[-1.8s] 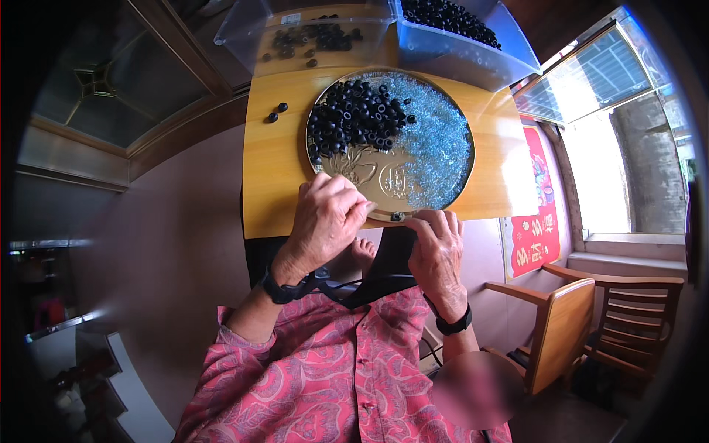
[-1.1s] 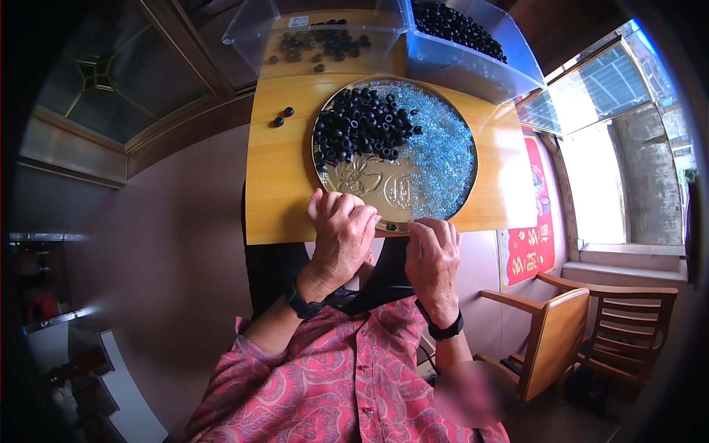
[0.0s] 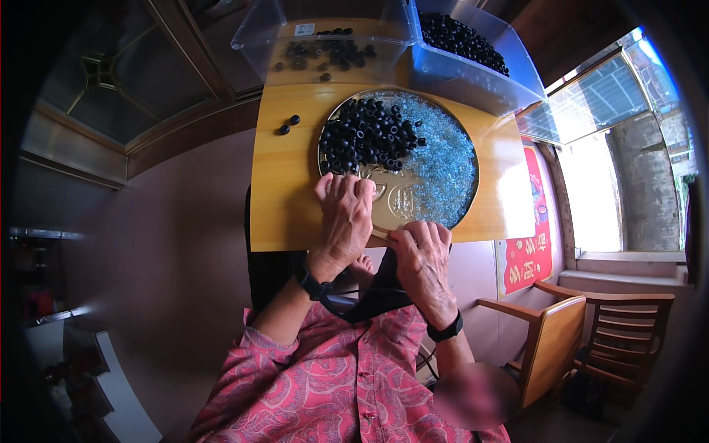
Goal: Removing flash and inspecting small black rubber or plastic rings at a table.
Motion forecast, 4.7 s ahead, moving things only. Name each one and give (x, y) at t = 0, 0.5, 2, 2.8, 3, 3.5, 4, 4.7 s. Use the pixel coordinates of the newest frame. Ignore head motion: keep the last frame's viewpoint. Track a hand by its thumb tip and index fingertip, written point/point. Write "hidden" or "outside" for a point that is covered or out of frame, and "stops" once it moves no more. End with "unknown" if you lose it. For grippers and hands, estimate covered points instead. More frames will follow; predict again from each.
left hand: (370, 193)/(373, 191) (376, 207)/(377, 194) (370, 224)/(359, 221) (373, 238)/(368, 225) (369, 238)/(366, 223) (354, 239)/(361, 230) (338, 231)/(348, 223) (330, 227)/(340, 220)
right hand: (398, 245)/(397, 236) (398, 244)/(399, 237) (400, 242)/(396, 235) (402, 248)/(395, 238) (401, 245)/(397, 238) (376, 246)/(373, 224) (369, 240)/(367, 223) (378, 239)/(379, 229)

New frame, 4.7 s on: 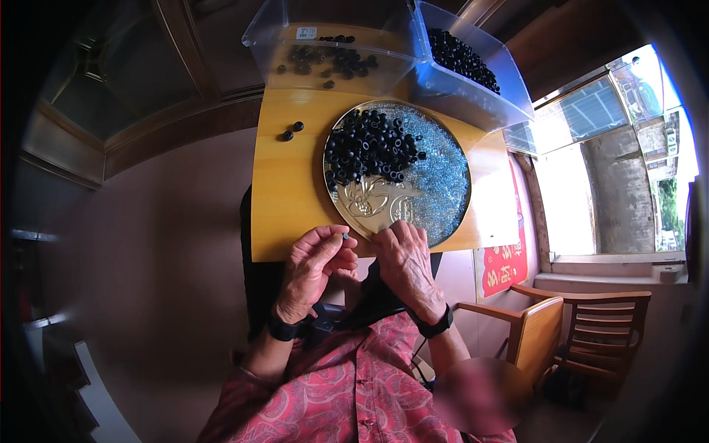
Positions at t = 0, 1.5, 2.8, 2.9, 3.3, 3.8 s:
left hand: (336, 237)/(345, 230) (337, 239)/(346, 231) (338, 236)/(346, 227) (340, 235)/(349, 227) (346, 231)/(353, 226) (354, 226)/(356, 220)
right hand: (379, 248)/(380, 239) (373, 263)/(378, 239) (386, 218)/(383, 200) (398, 209)/(397, 179) (396, 206)/(396, 186) (401, 213)/(400, 201)

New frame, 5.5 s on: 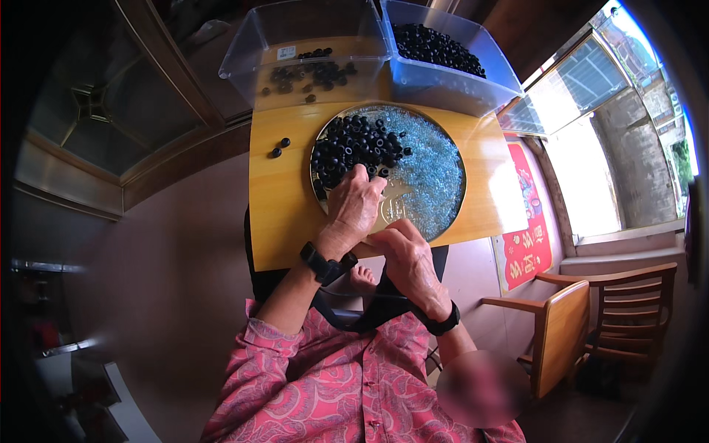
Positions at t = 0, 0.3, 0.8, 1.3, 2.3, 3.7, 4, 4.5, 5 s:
small black plastic insert: hidden hidden (349, 194) (349, 194) (349, 194) hidden hidden (362, 223) (368, 230)
black plastic ring: hidden (362, 188) (341, 218) (341, 225) (355, 241) (344, 240) (345, 236) (355, 237) (360, 243)
left hand: (378, 194)/(380, 184) (363, 194)/(362, 181) (331, 220)/(339, 206) (333, 229)/(342, 214) (347, 239)/(355, 229) (334, 240)/(344, 230) (334, 237)/(344, 228) (343, 237)/(355, 225) (349, 242)/(361, 230)
right hand: (382, 256)/(378, 239) (387, 233)/(386, 221) (382, 221)/(379, 211) (378, 230)/(383, 214) (369, 245)/(373, 223) (356, 206)/(357, 195) (357, 205)/(358, 198) (370, 230)/(370, 214) (373, 234)/(372, 221)

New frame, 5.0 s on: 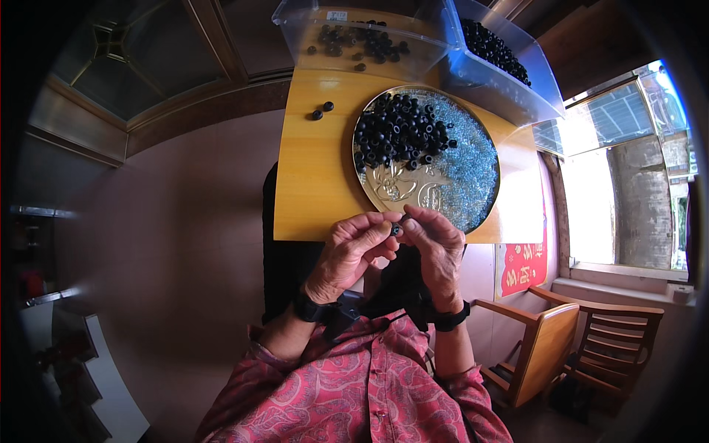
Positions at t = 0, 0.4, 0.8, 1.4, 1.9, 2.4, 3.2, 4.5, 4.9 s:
small black plastic insert: (405, 218) (406, 222) (408, 225) (406, 231) (406, 233) (417, 238) (423, 241) hidden hidden
black plastic ring: (395, 230) (396, 231) (397, 229) (398, 232) (400, 234) (410, 239) (415, 242) (409, 250) (402, 250)
left hand: (382, 227)/(395, 217) (382, 226)/(396, 219) (381, 223)/(397, 218) (385, 226)/(400, 219) (387, 228)/(401, 219) (397, 234)/(410, 225) (403, 235)/(417, 227) (403, 251)/(405, 244) (405, 256)/(405, 247)
right hand: (407, 223)/(407, 209) (408, 228)/(408, 212) (412, 230)/(411, 220) (409, 238)/(410, 227) (408, 239)/(411, 228) (419, 244)/(422, 235) (426, 249)/(428, 238) (412, 263)/(417, 248) (403, 270)/(412, 251)

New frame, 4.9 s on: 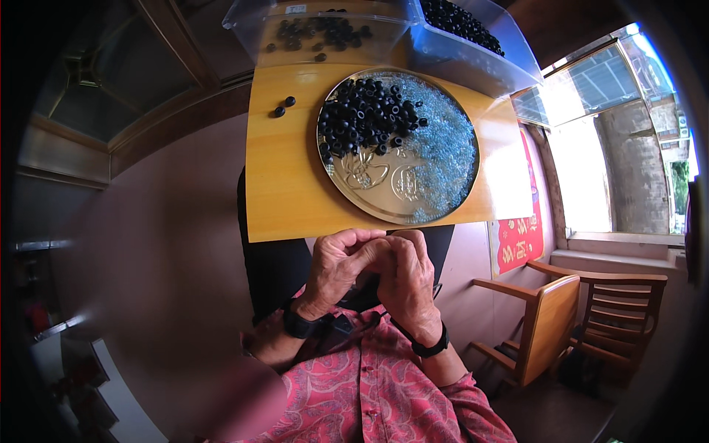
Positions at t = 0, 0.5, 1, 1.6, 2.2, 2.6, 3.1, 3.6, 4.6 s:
black plastic ring: (378, 239) (365, 239) (359, 237) (331, 139) hidden hidden hidden hidden hidden
left hand: (383, 244)/(384, 234) (353, 235)/(371, 229) (347, 234)/(367, 224) (318, 116)/(337, 126) (330, 31)/(332, 39) (333, 175)/(327, 166) (331, 173)/(327, 158) (344, 168)/(331, 144) (356, 185)/(354, 172)
right hand: (383, 258)/(389, 238) (380, 252)/(389, 232) (332, 256)/(354, 209) (369, 239)/(378, 214) (399, 234)/(405, 219) (415, 234)/(417, 222) (413, 236)/(410, 214) (419, 245)/(415, 223) (421, 219)/(421, 205)

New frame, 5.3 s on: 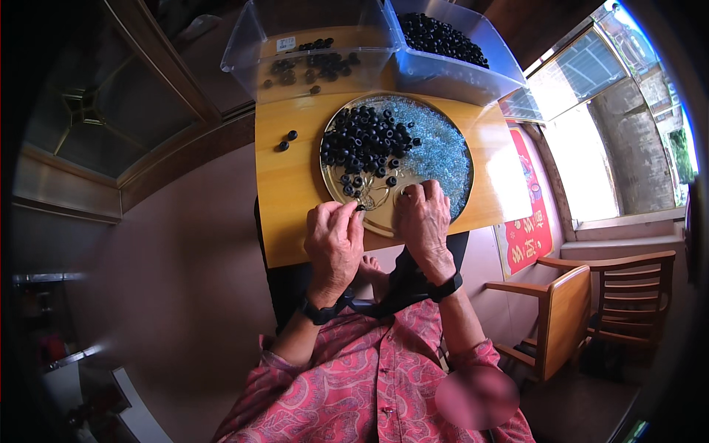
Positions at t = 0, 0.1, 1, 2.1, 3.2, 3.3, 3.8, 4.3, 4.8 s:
black plastic ring: (361, 207) hidden hidden (350, 210) (379, 235) (379, 236) (383, 244) stops
small black plastic insert: (405, 195) (404, 196) (383, 211) stops
left hand: (358, 215)/(355, 205) (366, 211)/(360, 201) (363, 212)/(359, 213) (362, 226)/(355, 224) (366, 232)/(377, 225) (368, 236)/(379, 228) (374, 242)/(384, 230) (377, 246)/(387, 232) (376, 246)/(386, 243)
right hand: (406, 201)/(409, 193) (405, 199)/(408, 192) (390, 225)/(393, 214) (394, 252)/(400, 248) (407, 246)/(412, 239) (407, 249)/(411, 242) (400, 255)/(405, 248) (393, 259)/(399, 248) (392, 256)/(397, 253)

